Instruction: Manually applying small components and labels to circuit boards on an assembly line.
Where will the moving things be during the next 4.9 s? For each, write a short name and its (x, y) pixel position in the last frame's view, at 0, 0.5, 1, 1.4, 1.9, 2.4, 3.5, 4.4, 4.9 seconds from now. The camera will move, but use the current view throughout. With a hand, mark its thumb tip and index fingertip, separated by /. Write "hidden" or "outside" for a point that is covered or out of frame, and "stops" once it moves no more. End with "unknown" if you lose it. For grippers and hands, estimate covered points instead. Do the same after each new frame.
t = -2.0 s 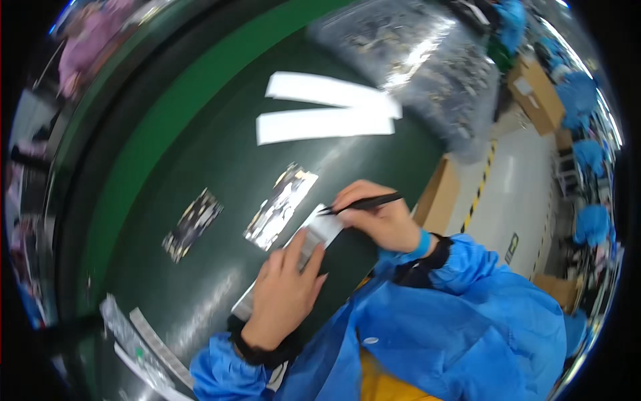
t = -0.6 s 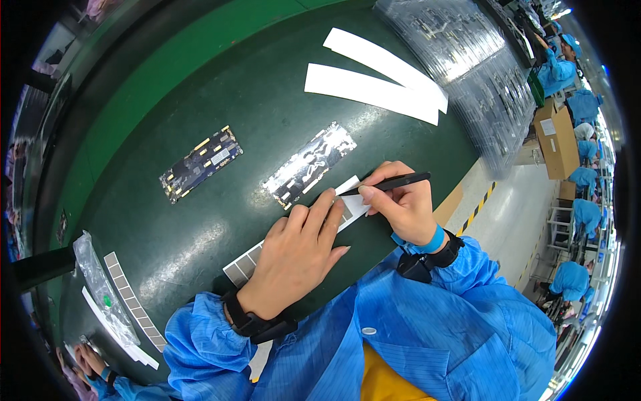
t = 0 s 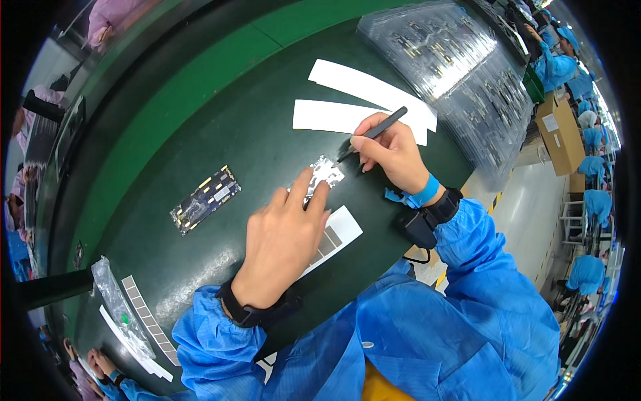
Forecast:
black tweezers: (375, 131) (367, 142) (367, 144) (389, 126) (389, 123) (388, 127) (380, 135) (380, 106) (393, 111)
dark circuit board: (312, 181) (312, 181) (313, 179) (299, 190) (260, 183) (110, 184) stops
dark circuit board: (205, 199) (205, 199) (205, 199) (205, 199) (205, 199) (205, 199) (236, 96) (242, 44) (242, 44)
dark circuit board: hidden hidden hidden hidden hidden hidden hidden (506, 102) (491, 102)
left hand: (318, 216)/(322, 186) (301, 214)/(317, 189) (303, 211)/(321, 183) (314, 215)/(330, 177) (273, 193)/(282, 155) (162, 171)/(151, 146) (207, 129)/(209, 90) (277, 273)/(281, 232) (287, 263)/(294, 235)
right hand: (354, 141)/(355, 136) (346, 156)/(348, 150) (347, 158)/(348, 153) (371, 131)/(374, 129) (366, 126)/(371, 124) (367, 133)/(371, 129) (360, 140)/(361, 139) (377, 115)/(365, 114) (487, 108)/(495, 102)

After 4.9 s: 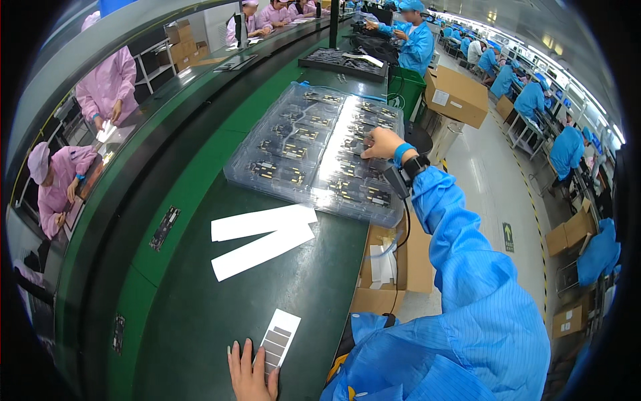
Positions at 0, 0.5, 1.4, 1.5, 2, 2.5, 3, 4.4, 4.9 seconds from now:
black tweezers: (273, 235) (281, 234) (311, 306) (314, 302) (318, 309) (316, 309) (310, 302) (263, 285) (265, 269)
dark circuit board: (363, 150) (272, 257) (242, 342) (242, 342) (242, 342) (242, 342) (242, 342) (248, 338) (247, 341)
left hand: (271, 370)/(262, 350) (287, 368)/(277, 354) (297, 377)/(291, 361) (298, 374)/(291, 359) (321, 364)/(302, 341) (323, 364)/(302, 341) (321, 361)/(299, 338) (270, 343)/(256, 331) (268, 340)/(254, 325)
right hand: (363, 158)/(368, 144) (284, 249)/(280, 237) (307, 292)/(307, 305) (305, 310)/(307, 306) (304, 321)/(305, 317) (304, 323)/(305, 319) (300, 314)/(301, 310) (254, 301)/(259, 299) (252, 270)/(260, 273)

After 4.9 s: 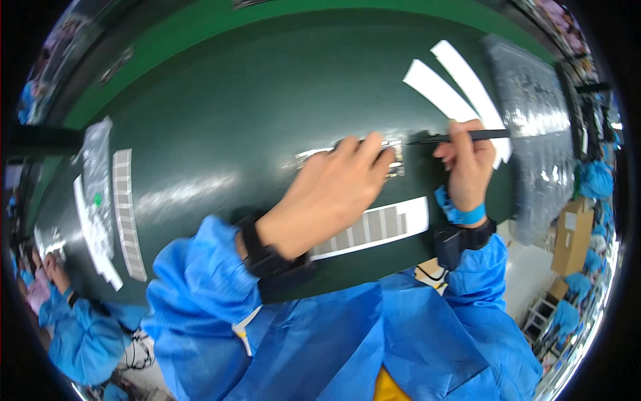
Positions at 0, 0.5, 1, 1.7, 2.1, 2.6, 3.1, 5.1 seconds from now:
black tweezers: (461, 136) (479, 162) (378, 261) hidden hidden hidden (477, 182) (474, 183)
dark circuit board: (351, 158) (369, 159) (368, 165) stops
left hand: (367, 182)/(377, 154) (396, 178)/(407, 164) (387, 126)/(406, 136) (325, 78)/(382, 102) (405, 159)/(413, 151) (415, 180)/(425, 170) (373, 264)/(384, 258) (371, 233)/(391, 205)
right hand: (452, 120)/(448, 130) (464, 146)/(459, 154) (348, 270)/(340, 248) (286, 301)/(295, 256) (289, 292)/(302, 250) (297, 299)/(305, 253) (491, 169)/(457, 169) (461, 174)/(453, 174)

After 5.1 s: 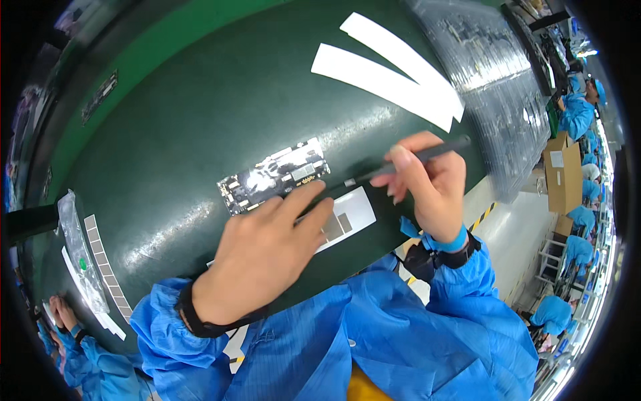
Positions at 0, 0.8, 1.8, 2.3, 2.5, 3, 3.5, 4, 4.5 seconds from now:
black tweezers: (416, 157) (378, 134) (361, 48) (342, 40) (352, 40) (525, 121) (470, 120) (381, 127) (277, 146)
dark circuit board: (273, 176) (275, 170) (278, 173) (178, 14) (182, 23) (145, 48) stops
dark circuit board: hidden hidden hidden hidden hidden (562, 125) (526, 116) (520, 74) (270, 182)
left hand: (312, 240)/(325, 207) (295, 202)/(306, 174) (268, 198)/(283, 156) (156, 35)/(164, 7) (160, 41)/(168, 15) (282, 262)/(296, 233) (284, 251)/(296, 230) (277, 266)/(294, 239) (297, 270)/(315, 241)
right hand: (395, 152)/(388, 153) (355, 131)/(352, 135) (354, 35)/(348, 48) (330, 36)/(324, 50) (341, 37)/(333, 52) (519, 133)/(512, 108) (516, 120)/(523, 119) (512, 74)/(522, 66) (285, 168)/(272, 138)

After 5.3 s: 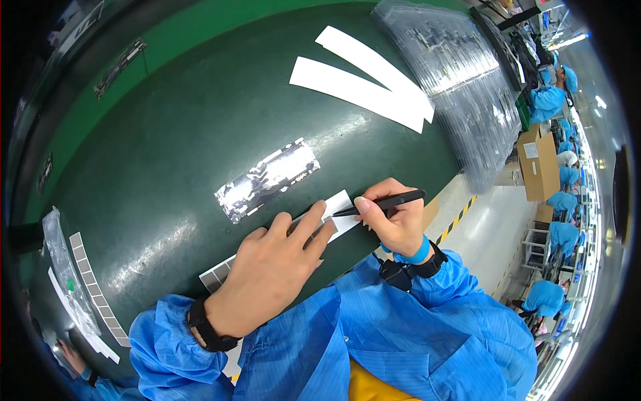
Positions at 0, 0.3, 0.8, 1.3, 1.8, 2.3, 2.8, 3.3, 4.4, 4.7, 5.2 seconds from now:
black tweezers: (381, 203) (379, 203) (381, 202) (360, 122) (350, 119) (350, 122) (347, 126) (355, 104) (379, 200) (376, 206) (381, 189)
dark circuit board: (267, 180) (267, 180) (267, 180) (267, 174) (279, 169) (281, 170) (281, 174) (286, 161) (265, 183) stops
left hand: (310, 264)/(327, 228) (310, 263)/(329, 226) (309, 261)/(327, 225) (300, 218)/(308, 192) (286, 196)/(294, 169) (286, 198)/(293, 170) (283, 202)/(295, 165) (283, 187)/(299, 155) (303, 252)/(325, 228) stops
right hand: (355, 204)/(362, 203) (355, 208)/(356, 205) (356, 205)/(359, 204) (341, 118)/(343, 127) (324, 123)/(328, 128) (324, 128)/(327, 132) (320, 131)/(325, 135) (335, 98)/(338, 109) (357, 203)/(358, 202) (352, 211)/(353, 208) (362, 194)/(361, 192)

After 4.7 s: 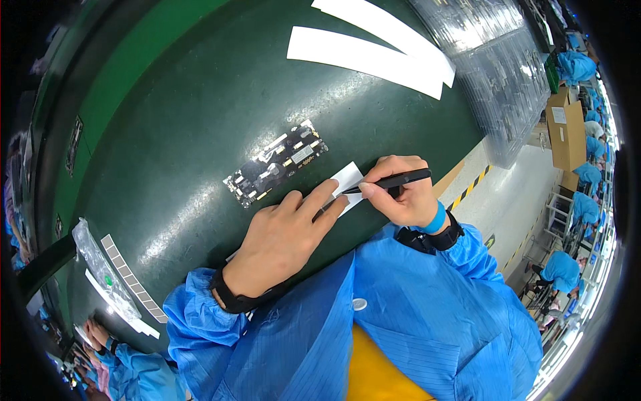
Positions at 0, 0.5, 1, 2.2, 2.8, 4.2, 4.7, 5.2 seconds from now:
black tweezers: (389, 181) (393, 164) (371, 109) (387, 92) (375, 99) hidden (563, 53) hidden
dark circuit board: (275, 163) (275, 163) (276, 160) (268, 152) (174, 40) (107, 84) stops
dark circuit board: hidden hidden hidden hidden hidden (517, 60) (549, 59) (275, 160)
left hand: (318, 226)/(341, 201) (319, 227)/(338, 200) (291, 192)/(308, 161) (281, 181)/(300, 140) (158, 68)/(157, 29) (284, 234)/(285, 198) (290, 232)/(296, 202) (301, 229)/(313, 205)
right hand: (364, 187)/(365, 183) (373, 170)/(373, 168) (346, 120)/(349, 117) (354, 97)/(357, 97) (355, 98)/(358, 102) (509, 56)/(518, 60) (550, 57)/(558, 61) (286, 151)/(280, 134)

